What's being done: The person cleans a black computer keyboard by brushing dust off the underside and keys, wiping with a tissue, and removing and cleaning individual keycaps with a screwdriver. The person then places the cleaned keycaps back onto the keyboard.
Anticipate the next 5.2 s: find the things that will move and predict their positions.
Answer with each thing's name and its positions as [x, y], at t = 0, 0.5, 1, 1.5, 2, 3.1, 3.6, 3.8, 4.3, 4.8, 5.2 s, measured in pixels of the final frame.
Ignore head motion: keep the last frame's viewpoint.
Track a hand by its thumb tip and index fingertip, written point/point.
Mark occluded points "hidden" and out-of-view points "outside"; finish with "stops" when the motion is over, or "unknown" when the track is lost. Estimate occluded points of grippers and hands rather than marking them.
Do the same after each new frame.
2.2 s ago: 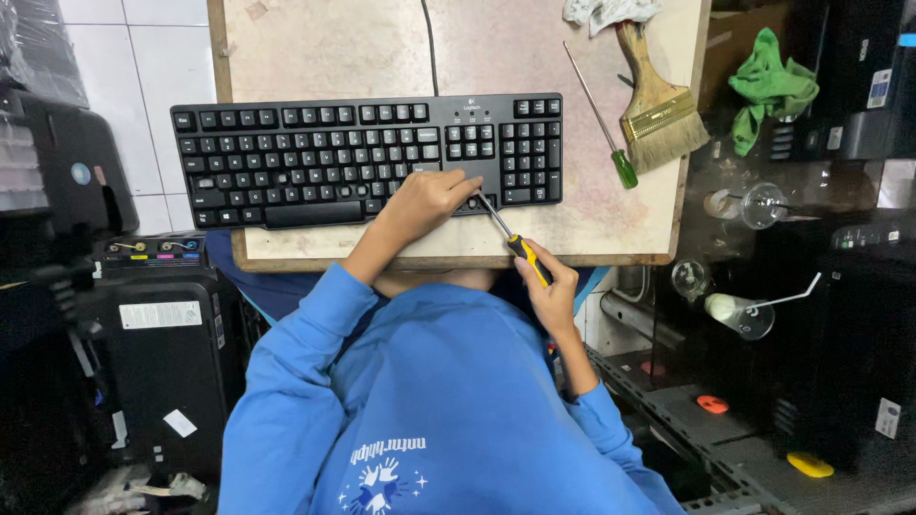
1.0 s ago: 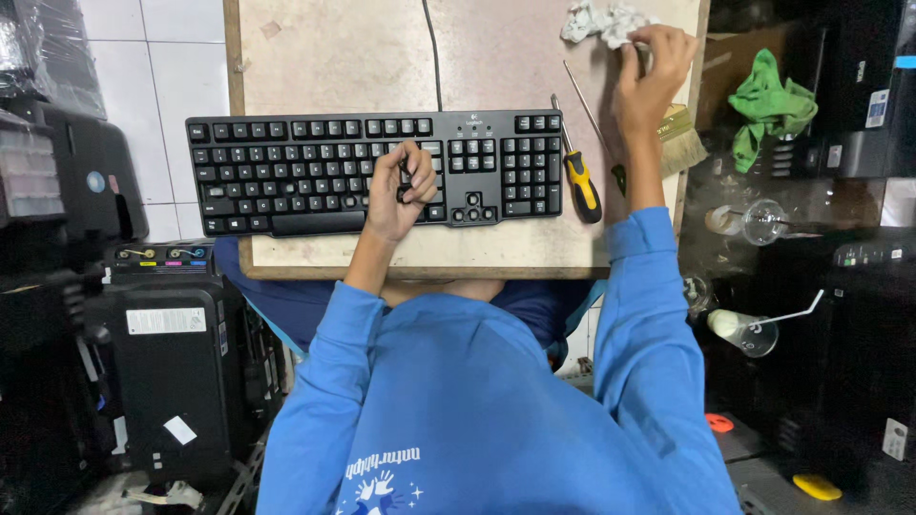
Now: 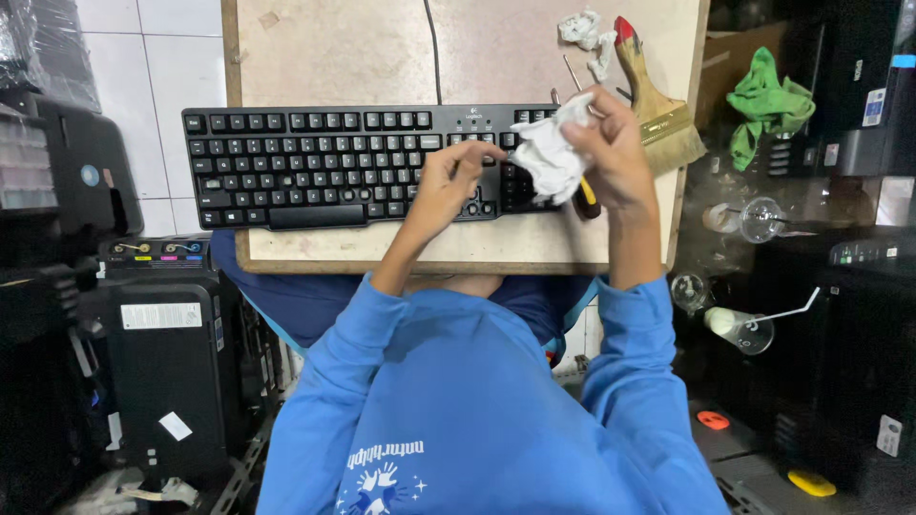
crumpled white tissue: [552, 152] [500, 163] [486, 183] [503, 182] [500, 201] [478, 215] [470, 207] [473, 207] [471, 209] [462, 210] [474, 205]
left hand: [478, 148]/[504, 161] [465, 156]/[467, 174] [466, 171]/[469, 189] [487, 209]/[486, 214] [499, 239]/[490, 239] [442, 172]/[441, 175] stops
right hand: [558, 131]/[562, 117] [546, 153]/[553, 141] [492, 191]/[499, 175] [505, 175]/[501, 172] [505, 192]/[500, 207] [484, 222]/[490, 223] [478, 219]/[472, 216] [490, 221]/[472, 218] [472, 202]/[467, 203] [472, 223]/[466, 229] [495, 207]/[479, 209]

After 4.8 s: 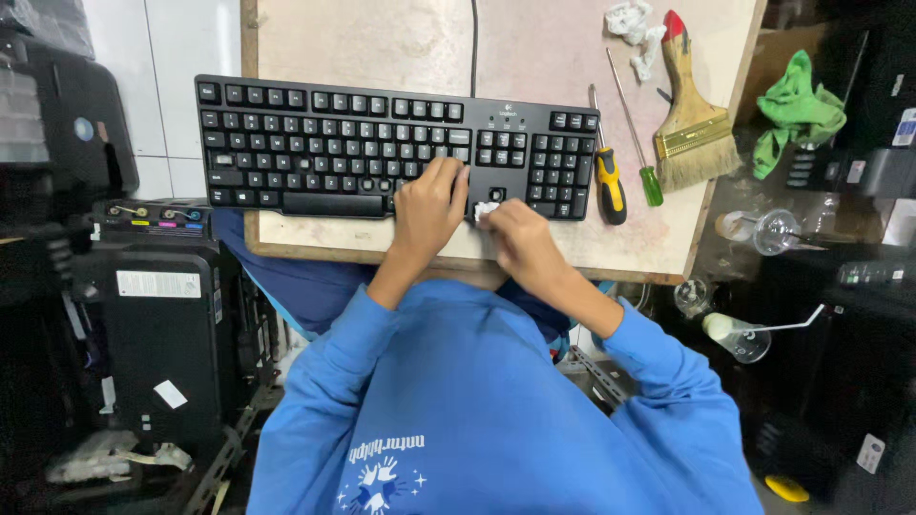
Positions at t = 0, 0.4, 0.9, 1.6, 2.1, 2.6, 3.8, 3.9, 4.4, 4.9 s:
crumpled white tissue: [485, 212] [500, 209] [477, 214] [526, 186] [494, 191] [506, 202] [622, 111] [629, 114] [659, 119] [456, 224]
handful of black keycaps: hidden hidden hidden hidden hidden hidden [456, 186] [457, 189] [466, 197] [469, 209]
left hand: [467, 170]/[462, 175] [465, 171]/[462, 177] [465, 171]/[462, 177] [465, 171]/[461, 177] [461, 170]/[462, 175] [449, 169]/[455, 170] [424, 146]/[488, 119] [437, 156]/[486, 128] [414, 147]/[497, 130] [405, 165]/[480, 181]
right hand: [492, 224]/[486, 230] [519, 210]/[502, 212] [483, 213]/[483, 215] [528, 186]/[535, 188] [500, 193]/[504, 200] [510, 213]/[509, 211] [610, 141]/[623, 116] [629, 133]/[650, 107] [652, 133]/[658, 129] [467, 242]/[451, 243]

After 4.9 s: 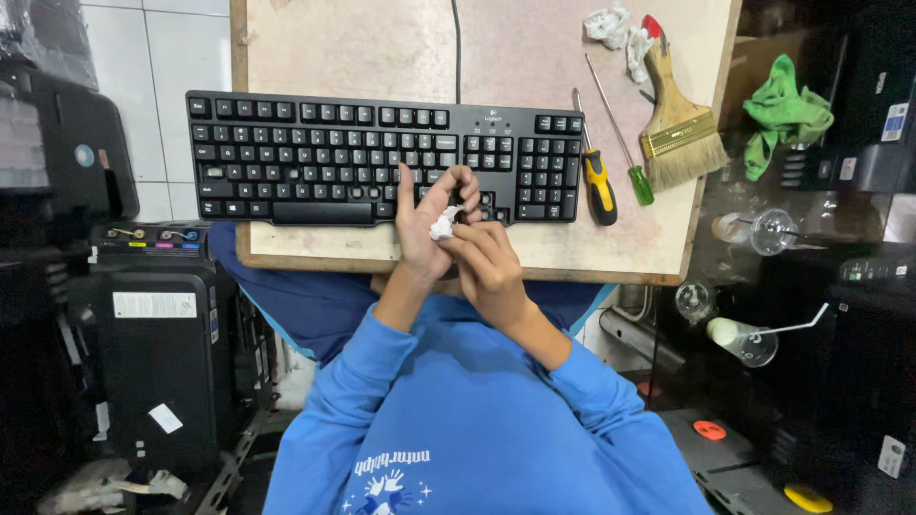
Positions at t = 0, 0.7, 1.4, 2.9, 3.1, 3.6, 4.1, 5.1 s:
crumpled white tissue: [445, 225] [494, 194] [502, 209] [512, 244] [507, 244] [534, 207] [478, 244] [506, 226]
handful of black keycaps: [458, 210] [466, 214] [475, 218] [475, 228] [465, 226] [443, 222] [446, 207] hidden
left hand: [394, 168]/[468, 182] [473, 190]/[489, 210] [467, 193]/[488, 228] [468, 213]/[485, 196] [474, 217]/[482, 190] [430, 187]/[457, 169] [418, 186]/[454, 186] [458, 201]/[474, 223]
right hand: [457, 242]/[441, 243] [488, 190]/[493, 183] [492, 204]/[507, 202] [484, 241]/[490, 233] [480, 244]/[483, 240] [531, 204]/[535, 187] [446, 233]/[446, 220] [478, 215]/[474, 205]

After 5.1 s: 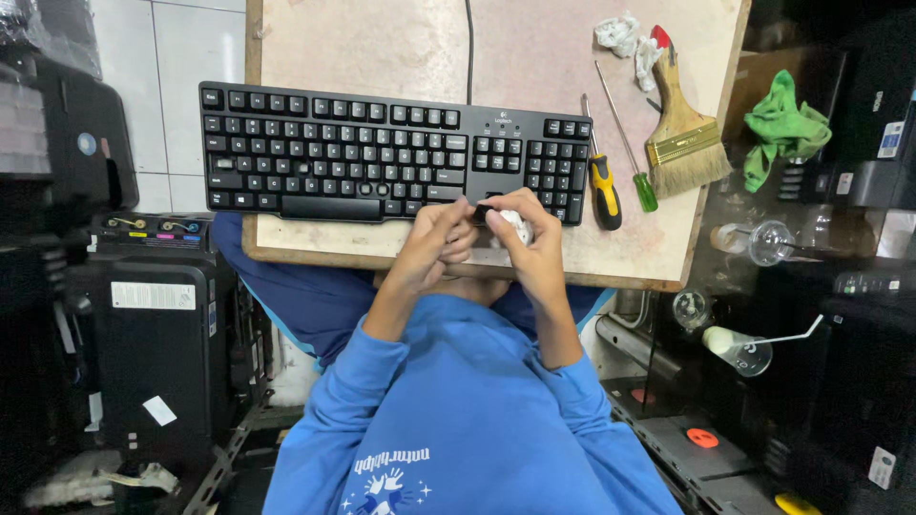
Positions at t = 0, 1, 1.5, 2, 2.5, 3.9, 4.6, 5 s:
crumpled white tissue: [514, 226] [498, 231] [531, 220] [524, 242] [476, 256] [611, 138] stops
handful of black keycaps: hidden hidden [460, 222] [470, 231] [472, 225] [467, 227] [449, 233] [425, 219]
single black keycap: hidden hidden hidden hidden hidden hidden [485, 210] [533, 253]
left hand: [465, 200]/[479, 222] [469, 203]/[489, 215] [417, 180]/[490, 175] [397, 194]/[508, 180] [385, 197]/[498, 168] [467, 208]/[492, 187] [483, 218]/[494, 221] [451, 197]/[469, 197]
right hand: [486, 214]/[482, 204] [483, 216]/[474, 223] [509, 209]/[515, 210] [500, 228]/[507, 222] [476, 269]/[474, 256] [485, 217]/[484, 205] [492, 211]/[491, 212] [549, 198]/[543, 192]

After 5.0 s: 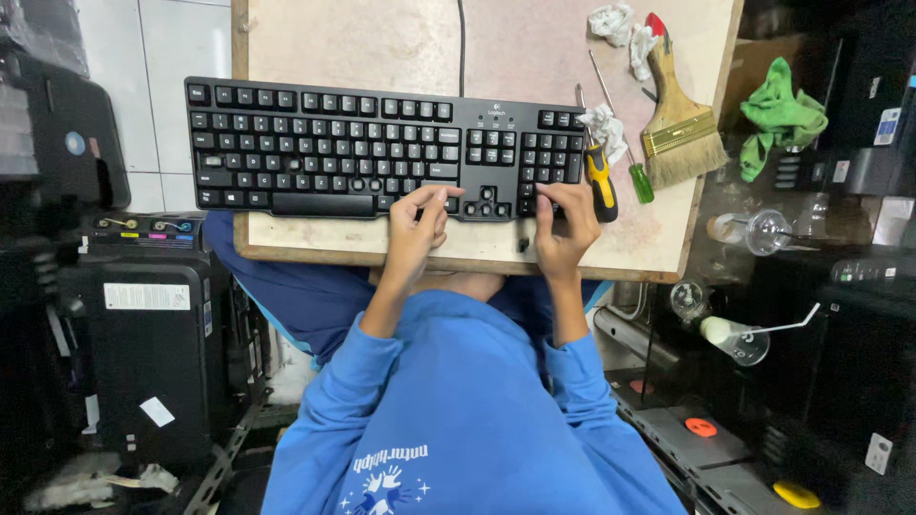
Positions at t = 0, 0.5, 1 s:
right hand: [544, 192]/[537, 186] [502, 228]/[507, 231] [551, 246]/[555, 242]

